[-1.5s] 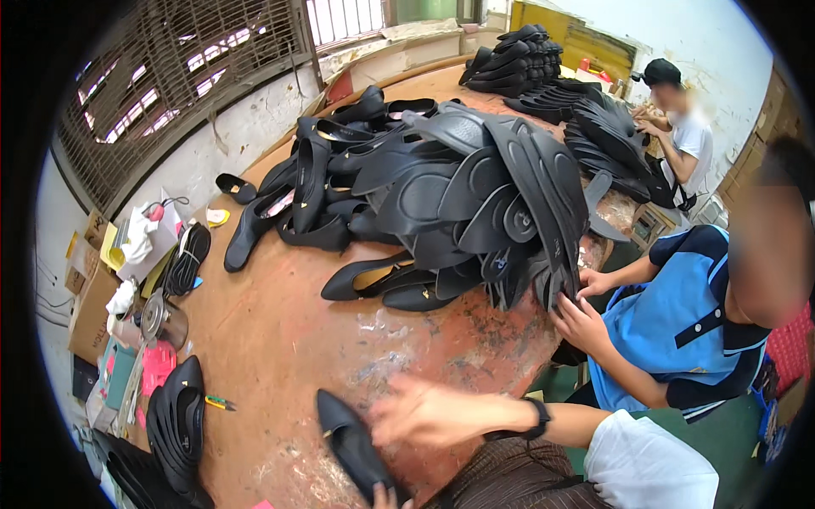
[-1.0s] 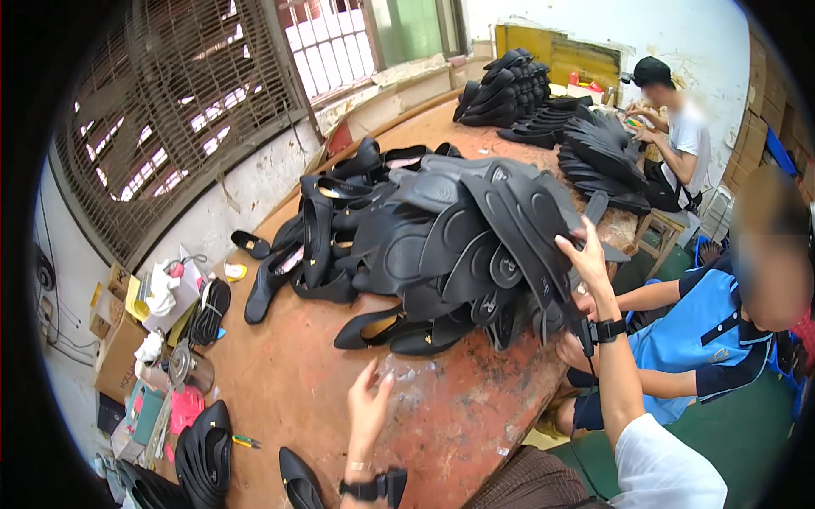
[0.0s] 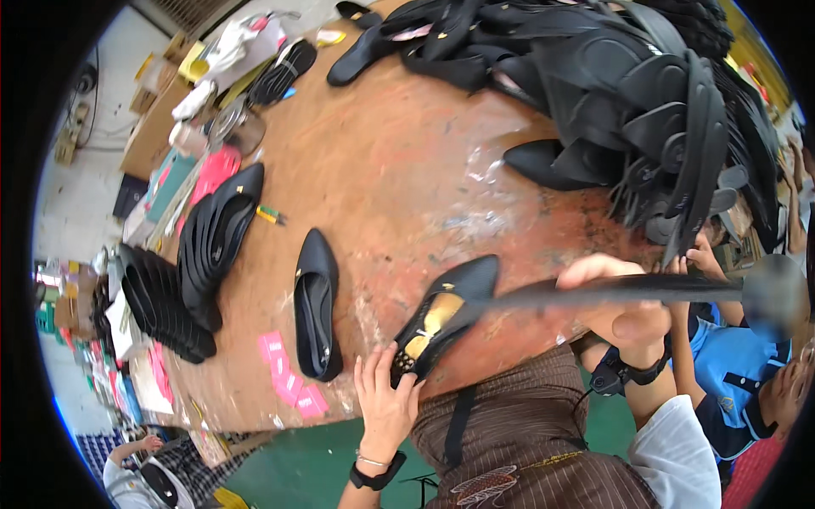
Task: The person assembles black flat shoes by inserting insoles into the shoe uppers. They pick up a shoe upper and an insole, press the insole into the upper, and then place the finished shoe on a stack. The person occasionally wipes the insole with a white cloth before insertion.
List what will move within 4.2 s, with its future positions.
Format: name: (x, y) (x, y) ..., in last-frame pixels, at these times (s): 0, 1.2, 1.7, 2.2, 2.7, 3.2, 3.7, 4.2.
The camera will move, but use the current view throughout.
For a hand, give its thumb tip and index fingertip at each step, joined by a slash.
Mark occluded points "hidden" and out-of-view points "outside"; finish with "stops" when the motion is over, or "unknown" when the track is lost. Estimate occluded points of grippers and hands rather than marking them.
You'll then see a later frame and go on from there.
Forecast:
black pointed flat shoe: (442, 318) (409, 344) (422, 344) (447, 302) (452, 298) (448, 296) (412, 296) (280, 302)
black foam insole: (611, 290) (445, 343) (443, 340) (453, 331) (452, 317) (431, 317) (408, 316) (283, 314)
left hand: (416, 384)/(410, 380) (425, 404)/(352, 365) (397, 382)/(379, 368) (502, 394)/(487, 379) (501, 394)/(488, 372) (499, 396)/(486, 382) (413, 399)/(406, 388) (320, 368)/(307, 363)
right hand: (617, 305)/(570, 270) (416, 385)/(395, 371) (435, 373)/(416, 363) (471, 349)/(466, 332) (464, 327)/(446, 297) (451, 312)/(446, 289) (520, 246)/(508, 236) (539, 168)/(554, 153)

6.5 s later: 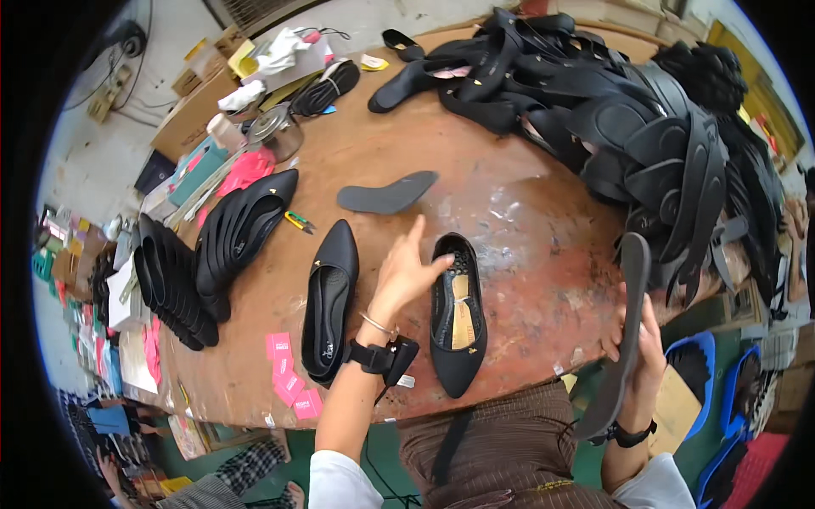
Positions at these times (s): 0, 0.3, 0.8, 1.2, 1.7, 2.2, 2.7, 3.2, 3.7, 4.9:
black pointed flat shoe: (457, 314) (458, 338) (445, 350) (455, 351) (461, 350) (462, 346) (456, 349) (491, 339) (500, 329) (357, 236)
black foam insole: (625, 337) (595, 312) (479, 348) (469, 356) (469, 355) (472, 348) (467, 351) (489, 359) (492, 353) hidden
left hand: (433, 235)/(407, 207) (406, 352)/(382, 313) (438, 386)/(364, 330) (428, 397)/(373, 331) (398, 364)/(399, 329) (385, 357)/(389, 328) (388, 339)/(396, 328) (506, 418)/(467, 360) (505, 408)/(463, 350) (367, 351)/(336, 336)
right hand: (646, 330)/(625, 286) (592, 322)/(583, 275) (445, 374)/(431, 356) (431, 375)/(421, 355) (439, 374)/(425, 354) (422, 378)/(397, 364) (447, 372)/(440, 359) (497, 337)/(502, 312) (494, 340)/(499, 303) (643, 281)/(689, 257)

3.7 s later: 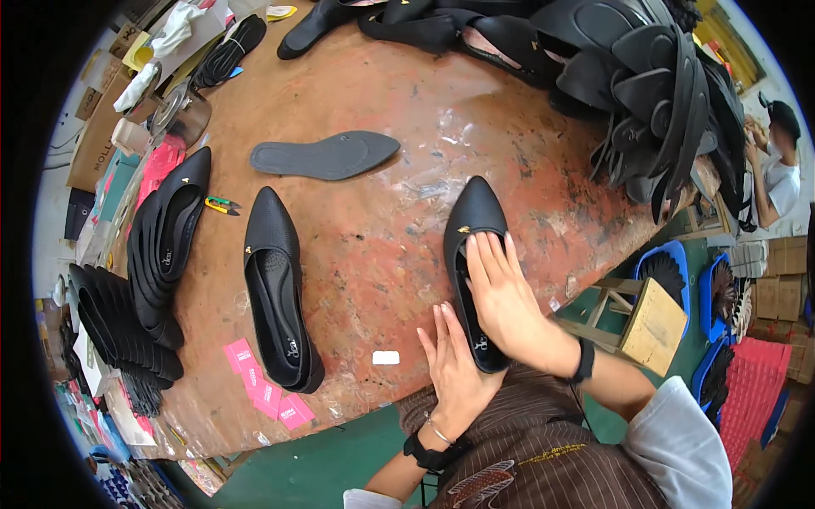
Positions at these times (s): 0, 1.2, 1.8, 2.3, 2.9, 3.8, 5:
black pointed flat shoe: hidden hidden (280, 266) (212, 282) hidden hidden hidden
black pointed flat shoe: (476, 270) (283, 206) (248, 267) (166, 281) (91, 290) (106, 278) hidden
large heap of black insoles: (637, 95) (637, 95) (647, 83) (638, 95) (635, 84) outside (231, 59)
left hand: (505, 358)/(444, 308) (336, 346)/(294, 340) (314, 353)/(284, 360) (236, 377)/(216, 386) (104, 322)/(90, 331) (173, 312)/(134, 290) (212, 215)/(213, 192)
right hand: (477, 286)/(474, 243) (636, 197)/(683, 170) (639, 150)/(694, 115) (662, 177)/(694, 138) (637, 204)/(679, 161) (551, 194)/(596, 145) (393, 154)/(438, 68)

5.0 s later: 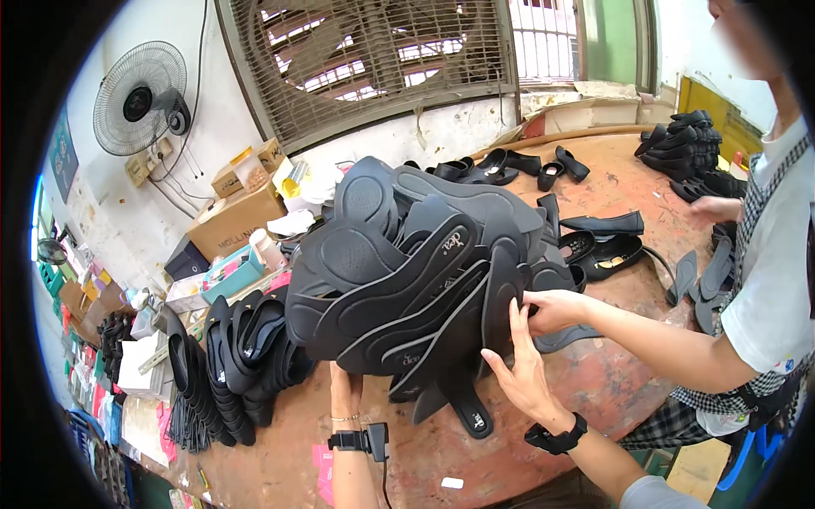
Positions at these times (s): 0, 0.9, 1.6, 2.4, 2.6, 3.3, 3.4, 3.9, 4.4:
large heap of black insoles: (414, 280) (571, 218) (600, 264) (636, 281) (636, 281) (614, 272) (600, 280) stops
small bundle of black insoles: hidden (402, 314) (402, 314) (424, 349) (377, 290) (557, 255) (557, 255) (557, 255) hidden
black foam insole: hidden hidden hidden hidden hidden (386, 343) (386, 343) (536, 427) (608, 403)
left hand: (347, 352)/(346, 335) (537, 331)/(559, 311) (430, 387)/(388, 377) (401, 398)/(402, 373) (322, 405)/(309, 344) (488, 335)/(439, 318) (424, 345)/(380, 348) (527, 456)/(531, 443) (450, 346)/(435, 353)
right hand: (490, 350)/(521, 299) (690, 286)/(705, 241) (625, 320)/(651, 287) (543, 359)/(522, 322) (574, 308)/(576, 256) (630, 330)/(642, 283) (633, 320)/(644, 283) (546, 393)/(526, 374) (620, 380)/(609, 350)

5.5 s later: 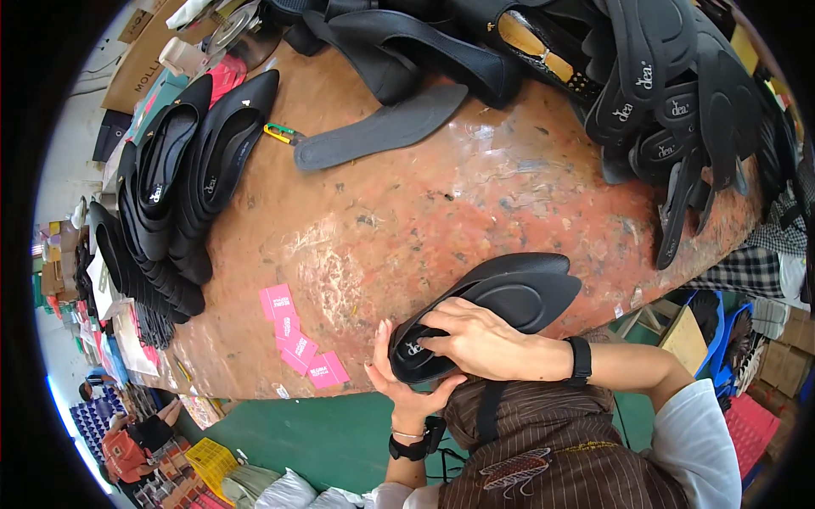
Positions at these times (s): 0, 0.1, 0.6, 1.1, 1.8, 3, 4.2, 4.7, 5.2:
dark gray foam insole: (382, 130) (382, 130) (382, 130) (382, 130) (382, 130) (409, 131) (516, 315) (512, 316) (486, 291)
black foam insole: (497, 312) (496, 315) (488, 312) (522, 313) (519, 295) hidden (281, 316) stops
black pointed flat shoe: (471, 308) (470, 309) (470, 309) (510, 267) (513, 265) (281, 279) (282, 303) stops
black pointed flat shoe: (436, 48) (436, 48) (436, 48) (436, 48) (436, 48) (436, 48) (485, 315) (487, 312) (481, 282)
left hand: (468, 378)/(360, 361) (466, 380)/(369, 349) (422, 356)/(409, 344) (535, 370)/(525, 343) (536, 368)/(526, 346) (282, 238)/(248, 199) (464, 374)/(387, 337) (449, 373)/(409, 330) (478, 355)/(449, 339)
right hand: (448, 359)/(426, 344) (449, 359)/(428, 342) (466, 351)/(448, 339) (531, 278)/(535, 260) (517, 275)/(509, 231) (383, 169)/(372, 154) (469, 359)/(446, 342) (456, 365)/(424, 354) (499, 275)/(490, 248)

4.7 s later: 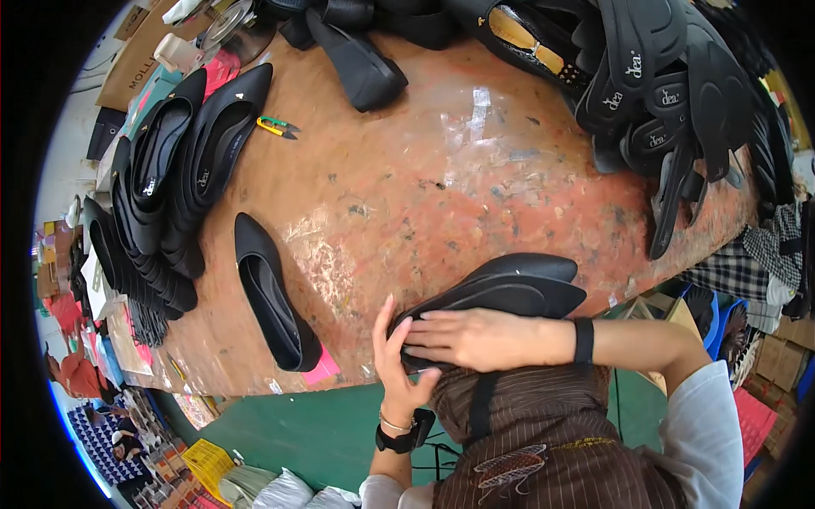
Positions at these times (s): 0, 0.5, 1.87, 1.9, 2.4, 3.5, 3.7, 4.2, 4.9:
dark gray foam insole: (503, 305) (476, 280) (499, 290) (499, 291) (197, 263) hidden hidden hidden hidden
black pointed flat shoe: (478, 300) (470, 269) (501, 245) (499, 243) (194, 243) (266, 293) stops
black pointed flat shoe: (359, 66) (359, 66) (359, 66) (359, 66) (359, 66) (341, 80) (354, 165) (420, 249) (420, 249)
black foam insole: hidden hidden hidden hidden hidden (668, 157) (661, 164) (655, 211) (672, 237)
left hand: (441, 364)/(400, 321) (470, 346)/(440, 329) (531, 349)/(524, 324) (532, 347)/(524, 320) (287, 352)/(267, 353) (366, 103)/(344, 102) (373, 240)/(345, 228) (565, 270)/(573, 203) (629, 327)/(621, 302)
right hand: (448, 356)/(416, 346) (490, 264)/(480, 237) (494, 247)/(494, 222) (492, 244)/(493, 225) (701, 194)/(699, 184) (673, 177)/(689, 165) (651, 183)/(667, 170) (654, 190)/(656, 163) (711, 218)/(738, 182)

